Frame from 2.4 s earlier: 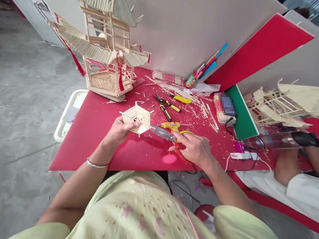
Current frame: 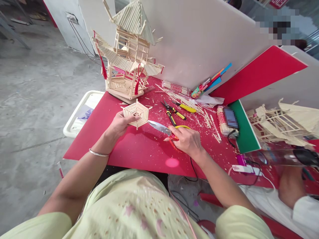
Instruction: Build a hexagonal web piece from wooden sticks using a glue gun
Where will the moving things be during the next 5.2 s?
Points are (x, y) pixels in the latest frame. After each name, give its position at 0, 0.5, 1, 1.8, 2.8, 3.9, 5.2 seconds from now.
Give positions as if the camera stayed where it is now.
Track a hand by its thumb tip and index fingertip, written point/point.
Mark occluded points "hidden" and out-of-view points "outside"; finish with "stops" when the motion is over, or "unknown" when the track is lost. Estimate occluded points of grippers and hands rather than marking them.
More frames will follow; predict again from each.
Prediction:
hexagonal wooden stick web: (136, 114) (137, 116) (139, 115) (132, 98) (134, 100) stops
red and yellow handled scissors: (169, 132) (170, 133) (169, 134) (157, 130) stops
left hand: (140, 118)/(138, 112) (141, 119)/(139, 112) (139, 116)/(138, 115) (141, 113)/(137, 117) (141, 115)/(137, 116) (142, 116)/(134, 119) (142, 114)/(137, 116)
right hand: (167, 138)/(170, 126) (168, 139)/(171, 127) (167, 140)/(170, 129) (155, 135)/(161, 125) (154, 137)/(159, 127) (155, 137)/(160, 126) (159, 133)/(161, 125)

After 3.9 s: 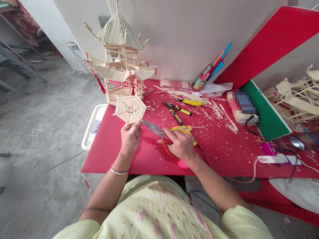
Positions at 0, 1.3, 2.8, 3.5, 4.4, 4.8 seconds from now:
hexagonal wooden stick web: (131, 110) (129, 111) (151, 143) (151, 143) (147, 142) (147, 144)
red and yellow handled scissors: (163, 134) (164, 134) (218, 147) stops
short wooden stick: hidden hidden hidden (149, 129) (146, 135) (146, 136)
left hand: (141, 122)/(135, 126) (141, 120)/(138, 123) (149, 158)/(153, 161) (150, 132)/(149, 129) (142, 137)/(144, 135) (143, 136)/(145, 138)
right hand: (160, 140)/(164, 129) (163, 135)/(165, 127) (161, 137)/(158, 139) (166, 148)/(158, 146) (161, 147)/(155, 141) (160, 147)/(155, 141)

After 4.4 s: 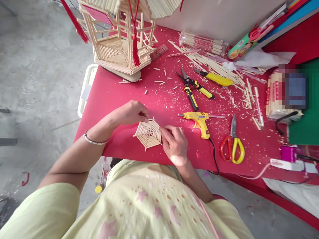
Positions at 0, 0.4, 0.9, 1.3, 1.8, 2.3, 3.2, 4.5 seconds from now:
hexagonal wooden stick web: (149, 133) (149, 134) (149, 133) (148, 133) (148, 133) (148, 134) (149, 134) (157, 124)
yellow glue gun: (198, 121) (198, 121) (198, 121) (198, 121) (198, 121) (198, 121) (198, 121) (224, 133)
short wooden stick: (149, 119) (149, 120) (149, 120) (148, 120) (148, 120) (148, 120) (143, 110) hidden
left hand: (144, 121)/(146, 120) (145, 120)/(147, 122) (144, 119)/(145, 122) (144, 119)/(146, 121) (145, 119)/(146, 121) (145, 119)/(147, 121) (146, 110)/(145, 109) (149, 128)/(145, 126)
right hand: (165, 136)/(159, 128) (165, 135)/(159, 128) (161, 132)/(159, 124) (161, 132)/(158, 125) (162, 132)/(158, 125) (161, 132)/(158, 125) (159, 134)/(164, 122) (206, 148)/(220, 145)

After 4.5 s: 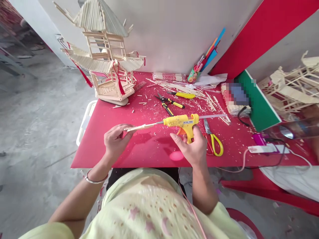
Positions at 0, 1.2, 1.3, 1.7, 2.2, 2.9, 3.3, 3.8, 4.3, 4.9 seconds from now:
hexagonal wooden stick web: (140, 127) (131, 125) (131, 125) (131, 125) (131, 126) (132, 125) (132, 125) (127, 120) (61, 93) (7, 59)
yellow glue gun: (183, 123) (178, 120) (178, 120) (177, 120) (177, 120) (176, 120) (175, 125) (176, 123) (177, 86) (166, 20)
left hand: (134, 131)/(132, 130) (122, 136)/(125, 134) (123, 135)/(125, 134) (123, 136)/(125, 133) (122, 135)/(126, 134) (124, 136)/(127, 134) (123, 135)/(126, 133) (116, 132)/(118, 131) (63, 117)/(44, 123) (32, 97)/outside
right hand: (173, 135)/(184, 133) (173, 127)/(182, 127) (173, 127)/(181, 127) (173, 127)/(180, 127) (173, 127)/(180, 128) (174, 128)/(179, 128) (171, 132)/(177, 133) (171, 132)/(177, 130) (163, 114)/(181, 111) unknown

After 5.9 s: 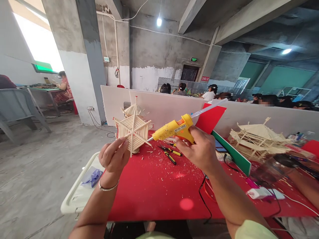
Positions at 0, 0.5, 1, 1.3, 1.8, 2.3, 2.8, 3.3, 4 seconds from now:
hexagonal wooden stick web: (133, 132) (134, 131) (134, 130) (137, 131) (143, 135) (148, 137) (148, 139) stops
left hand: (124, 144)/(125, 143) (125, 143)/(126, 141) (128, 141)/(126, 140) (132, 141)/(129, 139) (142, 139)/(139, 141) (145, 140)/(142, 143) stops

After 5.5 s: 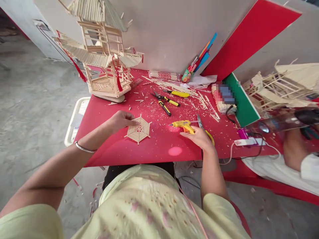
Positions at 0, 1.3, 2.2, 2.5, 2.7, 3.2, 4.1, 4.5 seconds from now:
yellow glue gun: (185, 126) (178, 122) stops
short wooden stick: hidden hidden hidden hidden hidden (141, 137) (133, 113) (132, 119)
left hand: (142, 124)/(136, 125) (133, 129)/(131, 126) (132, 124)/(130, 122) (128, 119)/(139, 113) (138, 128)/(147, 118) (144, 138)/(145, 140) (132, 114)/(132, 115) (131, 120)/(131, 122)
right hand: (181, 132)/(184, 130) (148, 130)/(146, 129) (150, 128)/(147, 126) (140, 136)/(138, 130) (136, 140)/(132, 139) (146, 138)/(143, 136) (181, 129)/(182, 120) (182, 128)/(183, 122)

